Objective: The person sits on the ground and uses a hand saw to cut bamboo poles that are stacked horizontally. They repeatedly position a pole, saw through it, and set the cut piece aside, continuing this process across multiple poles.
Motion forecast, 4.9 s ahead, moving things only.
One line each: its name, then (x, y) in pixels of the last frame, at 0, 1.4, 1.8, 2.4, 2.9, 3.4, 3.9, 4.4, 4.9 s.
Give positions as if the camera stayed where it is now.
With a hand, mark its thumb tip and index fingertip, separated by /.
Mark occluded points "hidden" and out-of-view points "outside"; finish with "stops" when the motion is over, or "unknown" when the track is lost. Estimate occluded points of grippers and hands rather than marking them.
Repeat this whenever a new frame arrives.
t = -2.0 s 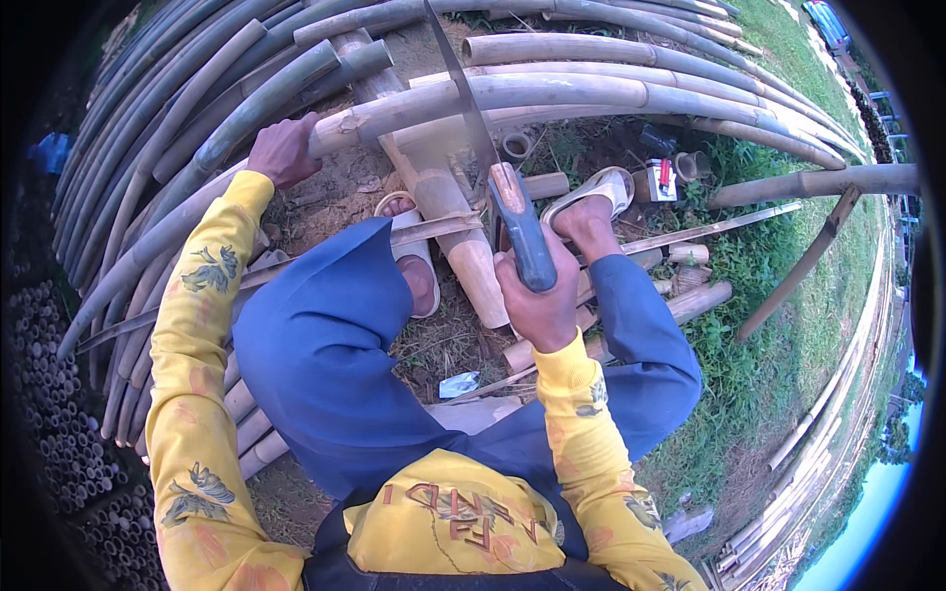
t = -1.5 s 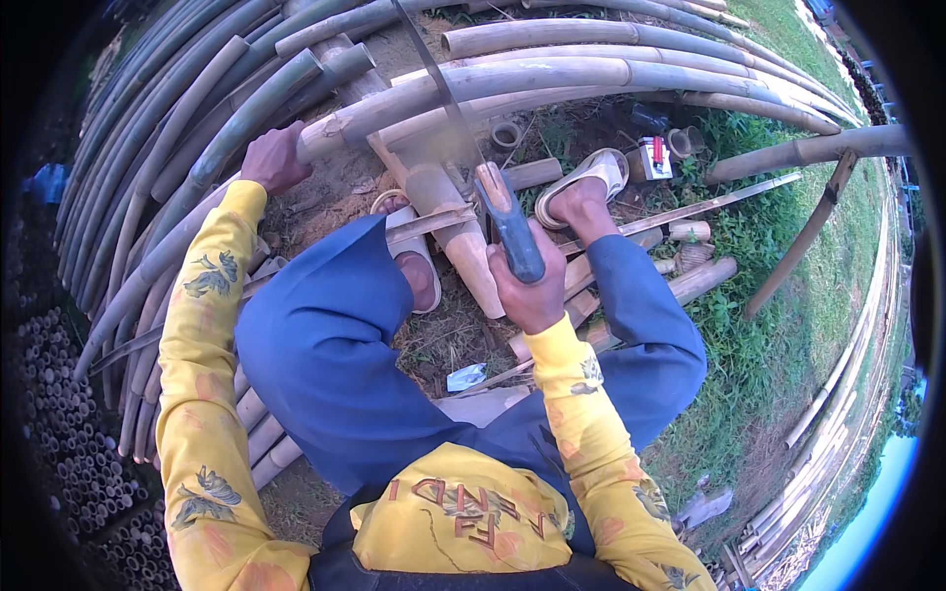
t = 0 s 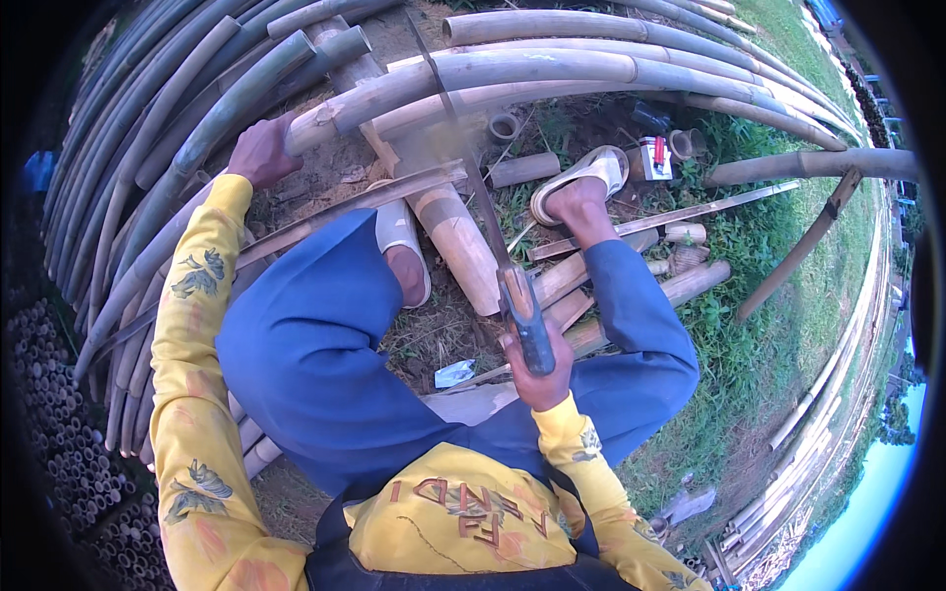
hand saw: (492, 236) (515, 235) (509, 218) (707, 501) (651, 442) hidden hidden hidden hidden
long pale bamboo pole: (532, 64) (560, 62) (632, 68) stops
short thick bamboo section: hidden hidden (244, 162) (286, 181) (233, 229) (217, 275) (206, 179) (83, 215) (83, 215)
thin split bamboo stick: (273, 244) (273, 244) (273, 244) (273, 244) (273, 244) (273, 244) (273, 244) (273, 244) (184, 311)
left hand: (296, 157)/(296, 128) (302, 165)/(303, 136) (283, 164)/(281, 135) (310, 201)/(297, 184) (291, 203)/(289, 182) (318, 213)/(312, 203) (277, 167)/(277, 130) (288, 110)/(270, 89) (256, 278)/(238, 247)
right hand: (505, 324)/(514, 310) (514, 314)/(521, 299) (514, 311)/(523, 297) (646, 474)/(656, 476) (631, 422)/(647, 408) (442, 217)/(422, 151) (406, 169)/(397, 79) (508, 291)/(505, 208) (455, 238)/(446, 210)

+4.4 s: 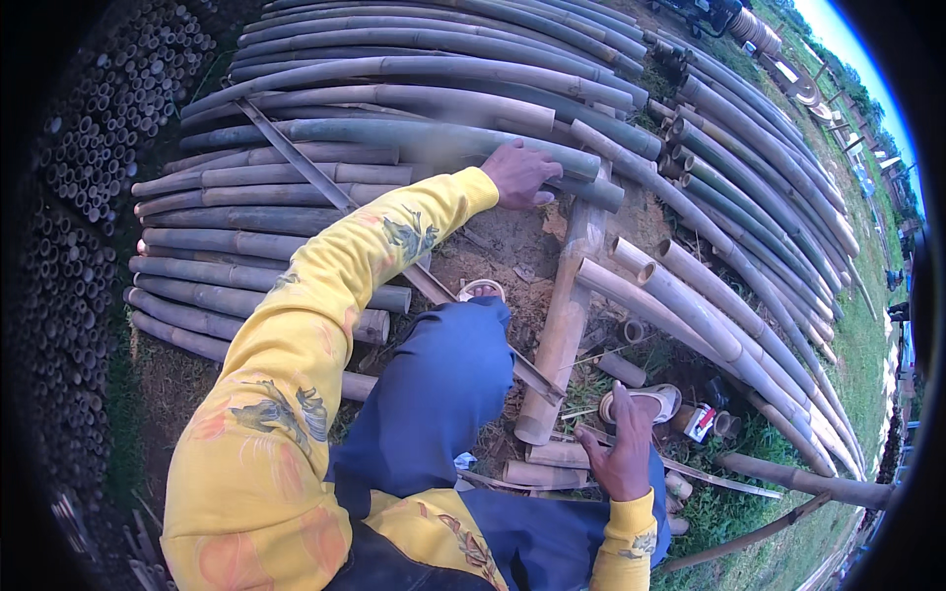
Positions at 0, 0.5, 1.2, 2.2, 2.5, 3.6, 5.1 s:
thin split bamboo stick: (406, 266) (370, 221) (439, 219) (432, 272) (433, 279) (525, 336) (525, 336)
left hand: (548, 198)/(549, 170) (396, 259)/(408, 227) (467, 245)/(431, 222) (415, 276)/(405, 255) (413, 261)/(407, 255) (465, 301)/(507, 306) (428, 148)/(447, 126)
right hand: (580, 432)/(621, 384) (556, 373)/(567, 351) (635, 338)/(651, 321) (590, 350)/(591, 333) (589, 369)/(600, 338) (611, 440)/(645, 402) (584, 455)/(619, 409)

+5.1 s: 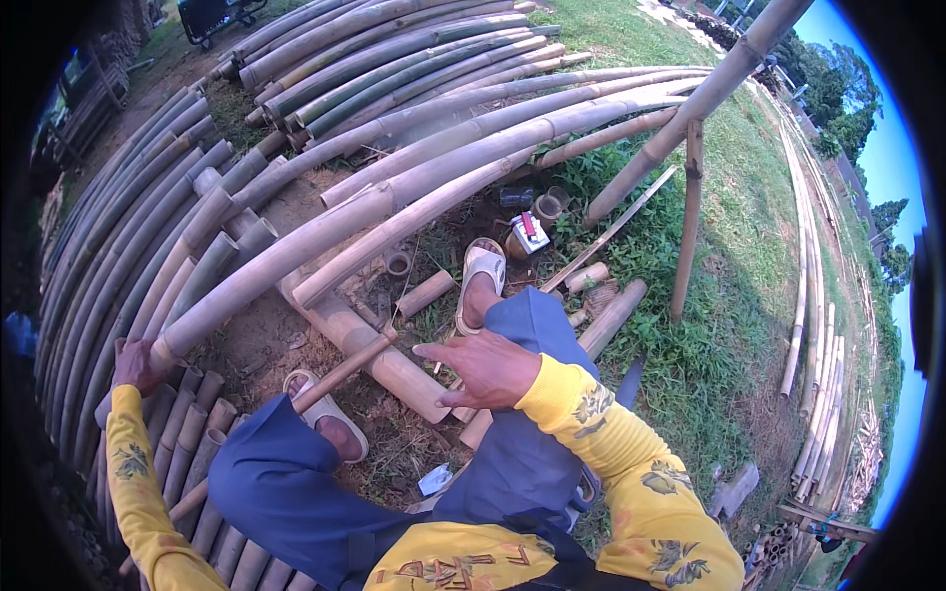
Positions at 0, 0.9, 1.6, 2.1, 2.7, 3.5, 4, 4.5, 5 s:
long pale bamboo pole: (414, 185) (436, 189) (440, 194) (356, 229) (265, 347) (398, 232) stops
thin split bamboo stick: (296, 403) (296, 403) (296, 403) (296, 403) (296, 403) (197, 472) (167, 454) (158, 453) (186, 404)
left hand: (167, 374)/(158, 347) (232, 264)/(226, 270) (416, 239)/(397, 210) (258, 317)/(246, 287) (205, 431)/(191, 407) (191, 451)/(198, 450) (171, 424)/(177, 421) (162, 426)/(169, 420) (265, 360)/(229, 327)
right hand: (445, 404)/(421, 347) (428, 379)/(411, 295) (440, 420)/(408, 355) (464, 403)/(433, 345) (430, 362)/(384, 336) (370, 335)/(348, 320) (356, 308)/(324, 294) (340, 300)/(303, 288) (329, 300)/(310, 284)

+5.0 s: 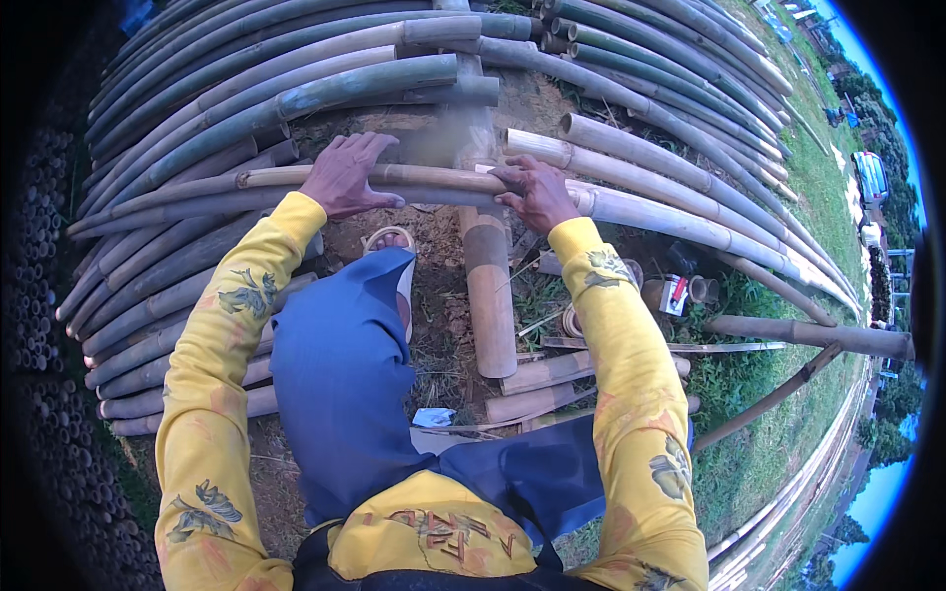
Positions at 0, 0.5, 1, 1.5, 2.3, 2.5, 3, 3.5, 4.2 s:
hand saw: (681, 464) (681, 464) (681, 464) (598, 495) (760, 491) (707, 339) (638, 263) (635, 292) (634, 256)
thin split bamboo stick: (288, 176) (337, 172) (432, 175) (452, 180) (358, 183) (354, 176) (406, 178) stops
left hand: (395, 197)/(385, 137) (439, 211)/(438, 170) (432, 207)/(440, 156) (416, 186)/(427, 153) (428, 204)/(428, 177) (428, 201)/(426, 174) (425, 209)/(418, 181) stops
right hand: (502, 199)/(497, 170) (519, 202)/(517, 169) (642, 451)/(658, 441) (507, 497)/(524, 495) (625, 501)/(630, 500) (600, 378)/(606, 383) (549, 322)/(559, 324) (547, 354)/(558, 344) (550, 327)/(558, 322)

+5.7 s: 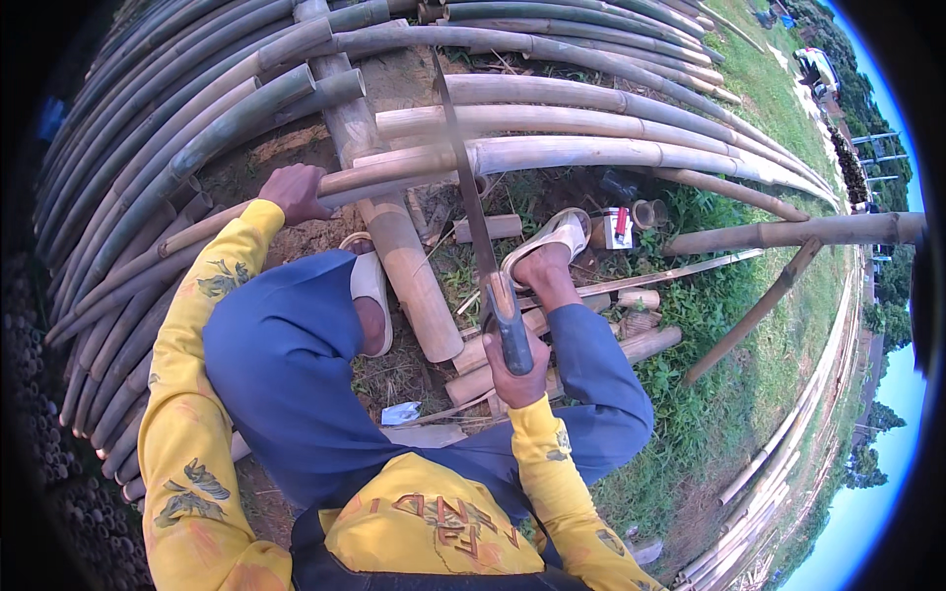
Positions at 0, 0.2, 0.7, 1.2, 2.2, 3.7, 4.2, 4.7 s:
hand saw: (480, 244) (483, 280) (490, 280) (506, 278) (492, 209) (456, 249) (473, 176) (447, 195)
long pale bamboo pole: (495, 154) (495, 154) (495, 154) (495, 154) (495, 154) (444, 164) (450, 111) (447, 131)
thin split bamboo stick: (244, 211) (244, 216) (216, 226) (220, 219) (212, 255) (164, 359) stops
left hand: (326, 213)/(315, 188) (327, 217)/(312, 195) (336, 215)/(320, 198) (347, 211)/(334, 190) (331, 232)/(326, 224) (362, 202)/(355, 173) (372, 140)/(360, 109) (377, 160)/(344, 143)
right hand: (486, 339)/(493, 332) (497, 391)/(501, 384) (504, 372)/(510, 353) (511, 350)/(519, 346) (511, 326)/(520, 327) (466, 354)/(474, 344) (481, 296)/(490, 288) (462, 290)/(469, 279)

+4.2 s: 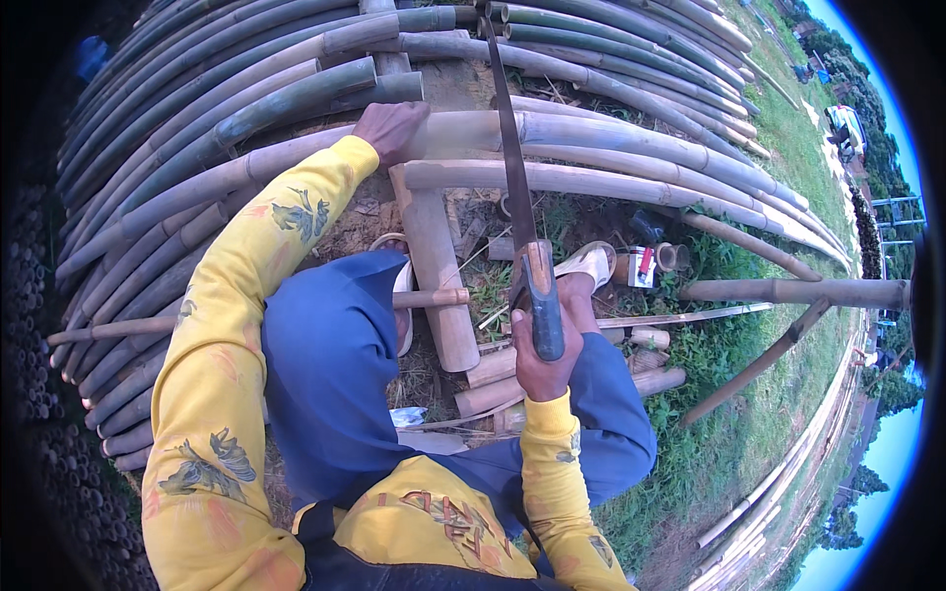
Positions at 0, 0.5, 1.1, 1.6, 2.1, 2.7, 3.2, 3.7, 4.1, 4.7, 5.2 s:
hand saw: (520, 199) (491, 214) (464, 264) (418, 312) (405, 304) (413, 376) (395, 330) (383, 294) (387, 289) (418, 422) (409, 386)
long pale bamboo pole: (495, 130) (488, 144) (455, 174) (403, 222) (386, 221) (368, 230) (372, 234) (369, 231) (372, 232) (388, 231) (378, 233)
left hand: (420, 147)/(413, 115) (422, 168)/(391, 145) (394, 206)/(363, 180) (346, 244)/(313, 218) (345, 244)/(317, 222) (325, 253)/(311, 227) (328, 253)/(316, 228) (323, 252)/(313, 223) (326, 244)/(314, 219) (329, 252)/(315, 223) (330, 256)/(318, 228)
right hand: (513, 316)/(522, 309) (494, 307)/(502, 297) (465, 358)/(474, 348) (430, 417)/(442, 412) (413, 411)/(421, 398) (422, 481)/(429, 458) (406, 430)/(412, 414) (394, 415)/(400, 410) (398, 397)/(401, 384) (422, 521)/(425, 501) (418, 488)/(420, 461)

